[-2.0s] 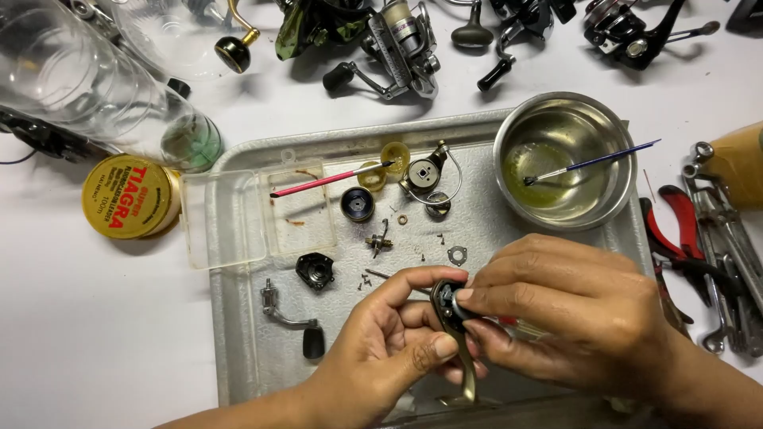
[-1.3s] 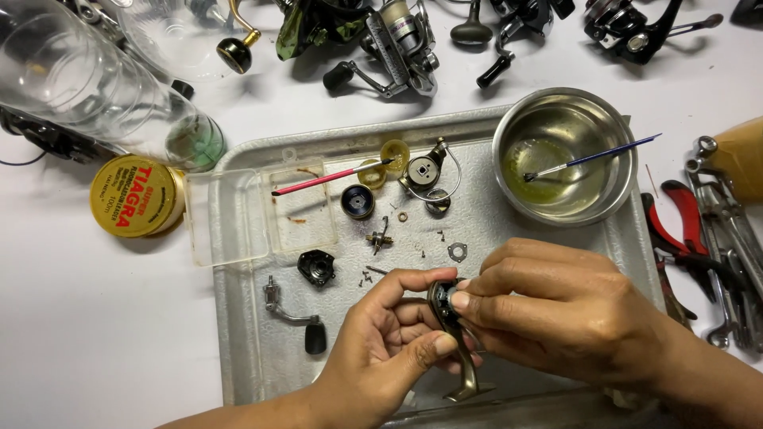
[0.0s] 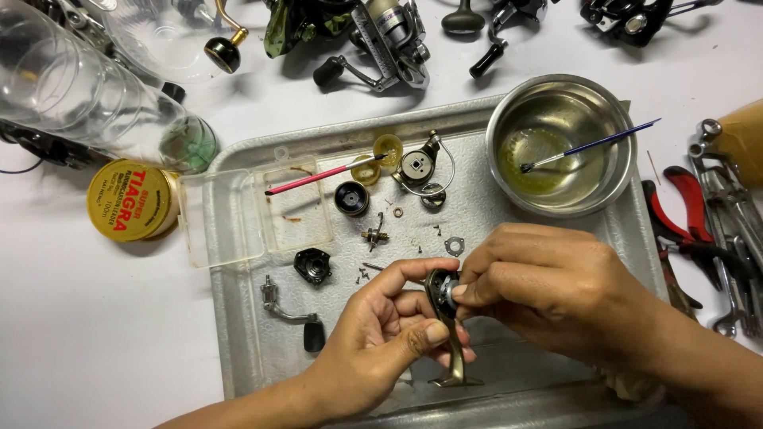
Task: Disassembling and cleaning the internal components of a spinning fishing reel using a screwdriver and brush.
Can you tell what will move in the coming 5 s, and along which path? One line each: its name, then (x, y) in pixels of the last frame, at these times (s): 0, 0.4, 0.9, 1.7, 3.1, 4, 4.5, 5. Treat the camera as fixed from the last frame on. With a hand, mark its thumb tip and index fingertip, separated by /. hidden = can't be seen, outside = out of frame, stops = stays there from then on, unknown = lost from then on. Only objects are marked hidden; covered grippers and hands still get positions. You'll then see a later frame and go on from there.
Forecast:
spinning reel body with bronze foot: (444, 306) (443, 301) (425, 287) (421, 287) (435, 301) (433, 297) (439, 303) (446, 311)
silver drive gear: (451, 290) (450, 284) (430, 270) (426, 271) (435, 282) (429, 275) (438, 283) (442, 294)
left hand: (447, 323)/(456, 268) (440, 318)/(457, 262) (412, 305)/(434, 244) (412, 311)/(429, 246) (399, 290)/(429, 263) (396, 286)/(418, 268) (400, 286)/(423, 274) (413, 295)/(447, 275)
right hand: (459, 303)/(483, 302) (460, 303)/(471, 296) (474, 299)/(467, 238) (471, 283)/(503, 281) (454, 289)/(451, 251) (463, 271)/(463, 250) (465, 270)/(453, 262) (480, 262)/(456, 255)

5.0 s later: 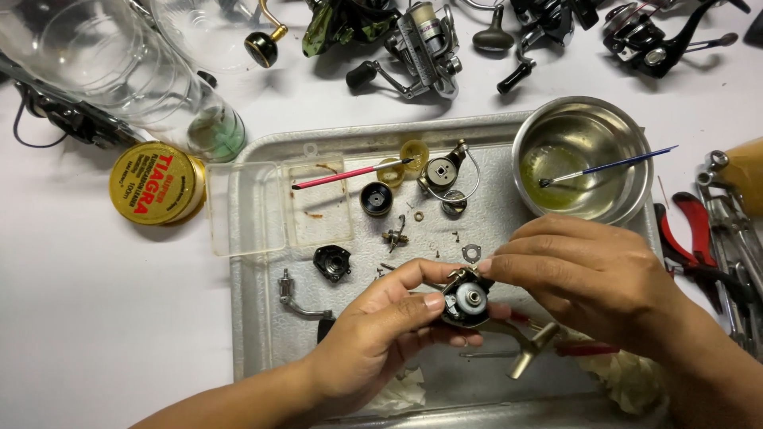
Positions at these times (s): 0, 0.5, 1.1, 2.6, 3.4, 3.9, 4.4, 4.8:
spinning reel body with bronze foot: (472, 315) (478, 320) (449, 283) (450, 266) (434, 239) (457, 264) (462, 286) (461, 298)
silver drive gear: (471, 298) (473, 309) (465, 288) (516, 288) (443, 298) stops
left hand: (442, 297)/(472, 280) (458, 307)/(478, 281) (455, 299)/(434, 266) (424, 272)/(422, 250) (411, 258)/(401, 230) (442, 298)/(426, 267) (461, 331)/(448, 272) (467, 340)/(463, 285)
right hand: (512, 269)/(488, 260) (522, 275)/(499, 262) (468, 307)/(470, 269) (529, 286)/(508, 263) (447, 296)/(454, 301) (470, 287)/(471, 264) (467, 300)/(480, 288) (476, 304)/(483, 297)

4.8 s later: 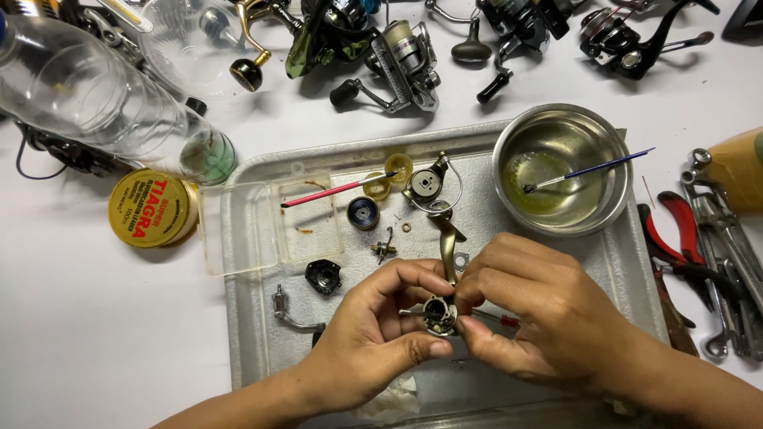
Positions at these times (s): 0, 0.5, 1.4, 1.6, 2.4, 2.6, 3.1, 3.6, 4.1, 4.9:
spinning reel body with bronze foot: (442, 307) (444, 284) (440, 290) (441, 293) (444, 301) (435, 293) (394, 256) (400, 273) (417, 335) (419, 330)
silver drive gear: (434, 309) (434, 309) (434, 309) (434, 309) (434, 309) (434, 309) (434, 309) (448, 316) (464, 334) (431, 330)
left hand: (449, 348)/(444, 295) (422, 303)/(427, 275) (415, 298)/(416, 233) (414, 301)/(418, 237) (412, 303)/(414, 224) (407, 298)/(406, 239) (375, 271)/(353, 220) (380, 287)/(372, 231) (398, 351)/(392, 296) (408, 346)/(404, 287)
right hand: (456, 313)/(463, 306) (457, 318)/(448, 295) (456, 312)/(450, 298) (451, 320)/(466, 305) (465, 335)/(467, 317) (463, 330)/(473, 317) (420, 328)/(436, 295) (445, 330)/(450, 308) (455, 355)/(462, 322) (433, 347)/(428, 320)

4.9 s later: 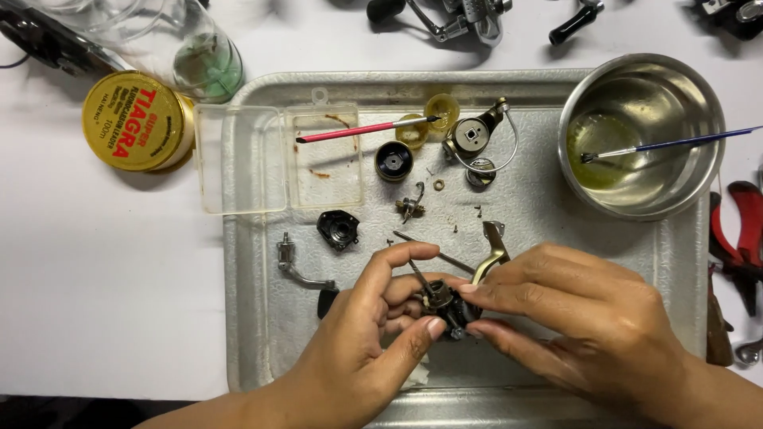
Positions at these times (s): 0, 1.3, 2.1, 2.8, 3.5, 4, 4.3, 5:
spinning reel body with bronze foot: (453, 307) (452, 310) (440, 303) (441, 302) (440, 299) (449, 297) (449, 293) (437, 301)
silver drive gear: (470, 310) (467, 309) (461, 304) (461, 304) (462, 302) (473, 301) (479, 290) (489, 310)
left hand: (440, 324)/(438, 255) (446, 321)/(431, 246) (433, 293)/(442, 271) (440, 308)/(432, 267) (440, 305)/(436, 262) (448, 305)/(440, 256) (440, 297)/(434, 250) (433, 309)/(437, 277)
right hand: (470, 330)/(468, 299) (470, 322)/(468, 299) (478, 307)/(474, 297) (470, 307)/(477, 300) (470, 302)/(476, 298) (470, 311)/(485, 300) (485, 303)/(487, 290) (496, 323)/(508, 318)

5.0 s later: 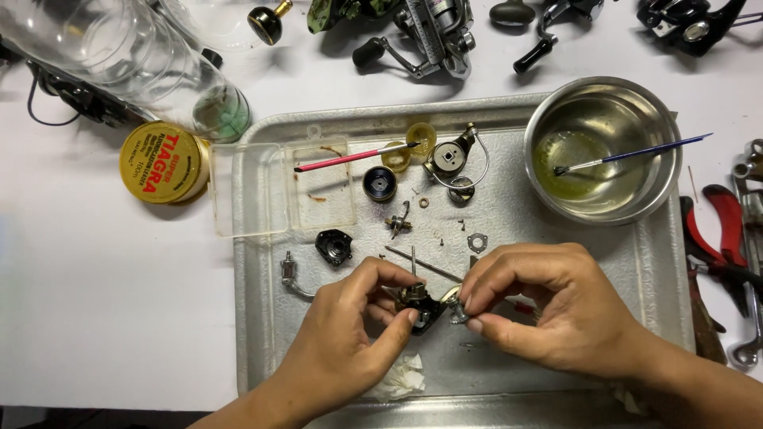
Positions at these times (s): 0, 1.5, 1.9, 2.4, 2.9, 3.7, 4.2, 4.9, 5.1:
spinning reel body with bronze foot: (422, 309) (413, 326) stops
silver drive gear: (459, 311) (418, 258) (416, 262) (432, 291) (428, 289) (430, 285) (430, 284) (424, 283) (421, 282)
screwdriver with dark red handle: hidden (542, 348) (542, 348) (546, 350) (564, 305) (526, 314) (527, 314) (519, 316) (517, 319)
left hand: (415, 315)/(419, 285) (425, 273)/(419, 247) (430, 287)/(419, 254) (446, 324)/(432, 290) (429, 308)/(441, 275) (420, 292)/(431, 293) (421, 292)/(427, 289) (420, 289)/(428, 286) (420, 289)/(431, 281)
right hand: (466, 322)/(477, 317) (535, 295)/(539, 280) (546, 328)/(550, 317) (549, 349)/(569, 347) (597, 315)/(570, 308) (553, 318)/(535, 302) (551, 318)/(540, 306) (565, 336)/(528, 309) (555, 339)/(526, 315)

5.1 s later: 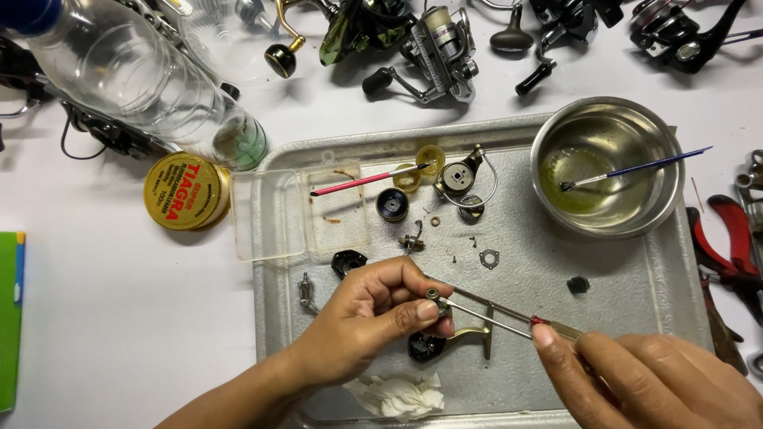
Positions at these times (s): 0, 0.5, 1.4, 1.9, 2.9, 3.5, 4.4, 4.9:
silver drive gear: (435, 302) (433, 304) (435, 301) (432, 301) (439, 311) (441, 314) (458, 338) (457, 335)
screwdriver with dark red handle: (532, 336) (530, 334) (531, 326) (525, 332) (531, 330) (558, 309) (494, 311) (500, 313)
left hand: (435, 309)/(444, 301) (433, 313)/(436, 306) (429, 303)/(440, 309) (427, 300)/(429, 307) (438, 318)/(439, 308) (454, 333)/(441, 306) (469, 352)/(460, 323) (465, 353)/(450, 324)
right hand: (571, 355)/(540, 332) (569, 375)/(541, 321) (571, 346)/(540, 313) (566, 402)/(536, 322) (570, 367)/(541, 324) (564, 317)/(555, 298) (466, 345)/(469, 331) (471, 342)/(469, 331)

